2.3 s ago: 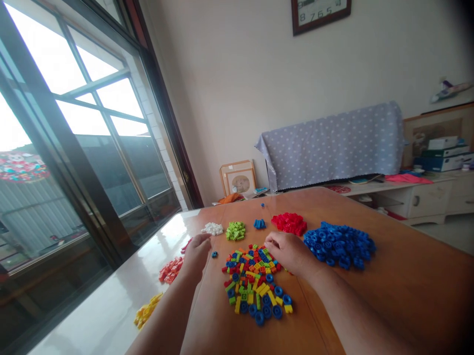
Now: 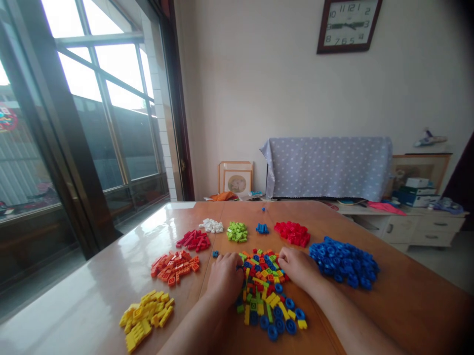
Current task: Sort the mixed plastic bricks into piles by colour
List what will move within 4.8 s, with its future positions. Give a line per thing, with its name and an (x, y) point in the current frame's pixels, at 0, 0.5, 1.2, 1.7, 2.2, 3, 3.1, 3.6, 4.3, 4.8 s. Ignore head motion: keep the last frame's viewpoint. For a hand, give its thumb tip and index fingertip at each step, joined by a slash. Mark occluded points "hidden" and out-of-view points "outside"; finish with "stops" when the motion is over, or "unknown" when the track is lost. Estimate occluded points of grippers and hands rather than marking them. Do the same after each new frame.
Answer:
small white brick: hidden hidden hidden (282, 253) (277, 248) (218, 225) (216, 225) hidden hidden hidden
left hand: (237, 271)/(241, 268) (235, 267)/(240, 263) (231, 258)/(236, 256) (232, 259)/(237, 257) (240, 262)/(239, 256) (231, 261)/(234, 252) (230, 263)/(232, 252) (232, 264)/(234, 253) (234, 256)/(236, 248) (228, 240)/(236, 244)
right hand: (282, 259)/(284, 263) (284, 260)/(285, 264) (283, 262)/(282, 262) (283, 257)/(283, 261) (276, 254)/(277, 257) (218, 226)/(218, 227) (216, 225)/(217, 226) (221, 224)/(220, 224) (299, 246)/(298, 247) (294, 270)/(290, 268)

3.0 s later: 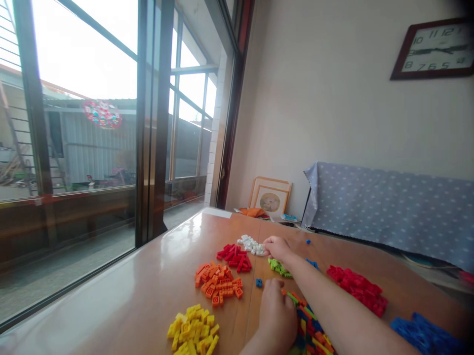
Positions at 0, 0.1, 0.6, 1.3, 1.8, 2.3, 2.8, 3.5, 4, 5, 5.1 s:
small teal brick: hidden hidden hidden hidden hidden hidden (350, 324) (285, 307) (276, 303) (259, 297) (259, 297)
left hand: (285, 299)/(286, 287) (281, 300)/(282, 285) (285, 303)/(285, 289) (289, 293)/(290, 283) (288, 272)/(291, 278) (290, 273)/(291, 277) (306, 283)/(301, 291) (271, 258)/(280, 279) (235, 250)/(249, 256) (323, 314)/(299, 292) (328, 321)/(305, 297)
right hand: (265, 247)/(265, 248) (262, 245)/(262, 246) (268, 246)/(266, 245) (399, 319)/(390, 318) (382, 351)/(371, 344) (365, 346)/(357, 344) (361, 325)/(359, 334) (293, 304)/(293, 313) (265, 297)/(265, 300) (334, 324)/(326, 300) (332, 329)/(324, 305)

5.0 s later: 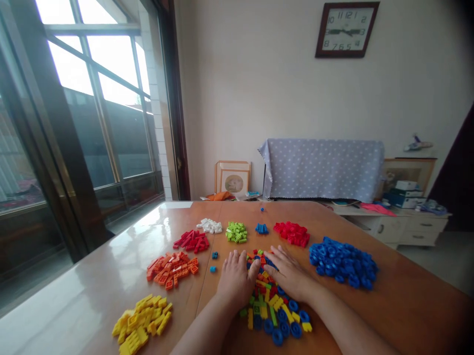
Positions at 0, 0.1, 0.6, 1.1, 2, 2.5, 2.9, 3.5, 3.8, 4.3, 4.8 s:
small lime green brick: hidden hidden hidden hidden (279, 253) (255, 240) (245, 235) hidden hidden hidden hidden
left hand: (258, 262)/(246, 252) (261, 265)/(250, 255) (256, 259)/(250, 250) (253, 262)/(249, 248) (251, 266)/(250, 250) (242, 260)/(243, 246) stops
right hand: (267, 266)/(265, 252) (266, 270)/(264, 256) (278, 262)/(272, 253) (289, 258)/(283, 254) (282, 252)/(276, 255) (257, 241)/(256, 241) (245, 228)/(246, 228) (271, 240)/(269, 236) (251, 240)/(251, 239) (246, 231)/(246, 229) (272, 233)/(268, 230)

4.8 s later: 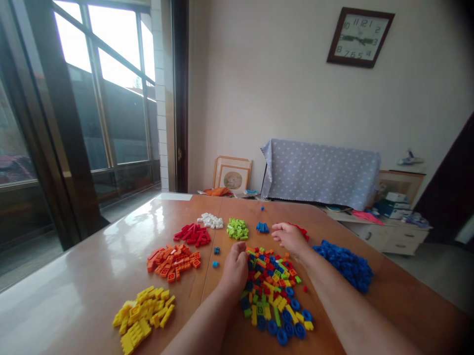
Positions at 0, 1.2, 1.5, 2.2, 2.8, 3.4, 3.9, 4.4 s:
small orange brick: hidden hidden hidden hidden (258, 248) (251, 248) (230, 243) hidden
left hand: (246, 255)/(247, 245) (248, 254)/(248, 244) (248, 255)/(248, 245) (247, 255)/(248, 245) (248, 252)/(248, 243) (241, 245)/(239, 246) (238, 246)/(233, 247) (176, 234)/(178, 233)
right hand: (276, 233)/(272, 229) (290, 257)/(289, 257) (282, 248)/(281, 251) (273, 255)/(272, 254) (259, 248)/(259, 246) (251, 248)/(250, 246) (233, 245)/(232, 244) (216, 249)/(218, 249)

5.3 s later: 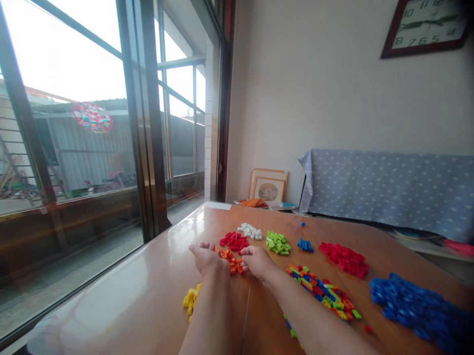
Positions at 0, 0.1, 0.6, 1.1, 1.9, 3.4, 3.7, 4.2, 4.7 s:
small orange brick: hidden hidden hidden hidden hidden hidden hidden (299, 271) (233, 242)
left hand: (194, 246)/(205, 244) (194, 246)/(205, 244) (212, 237)/(222, 236) (280, 251)/(280, 256) (293, 282)/(300, 284) (298, 284)/(301, 286) (300, 283)/(300, 284) (299, 275)/(297, 273) (244, 244)/(243, 244)
right hand: (240, 258)/(240, 256) (239, 258)/(239, 254) (269, 264)/(267, 262) (331, 272)/(326, 268) (319, 283)/(319, 288) (314, 280)/(317, 287) (312, 280)/(317, 288) (304, 279)/(305, 286) (305, 276)/(302, 279)

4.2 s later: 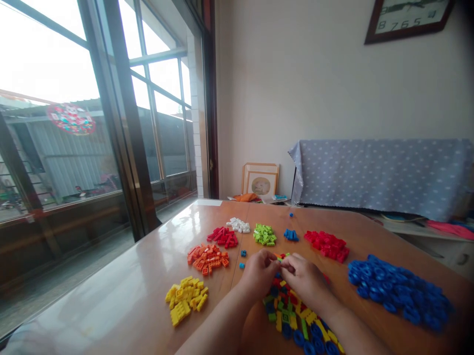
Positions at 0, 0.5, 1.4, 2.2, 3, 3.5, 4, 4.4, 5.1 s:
small orange brick: (278, 260) (215, 238) hidden hidden hidden hidden hidden hidden hidden
small orange brick: hidden hidden hidden hidden hidden hidden (277, 260) (267, 260) hidden
left hand: (278, 264)/(277, 262) (226, 238)/(226, 239) (206, 235)/(202, 235) (269, 256)/(269, 261) (270, 265)/(273, 267) (275, 270)/(278, 271) (281, 270)/(282, 267) (265, 263)/(266, 262) (218, 246)/(216, 240)
right hand: (283, 267)/(284, 274) (283, 265)/(282, 268) (290, 260)/(287, 264) (305, 274)/(302, 277) (298, 265)/(290, 260) (294, 268)/(292, 270) (282, 259)/(278, 263) (280, 261)/(277, 264) (298, 254)/(292, 258)

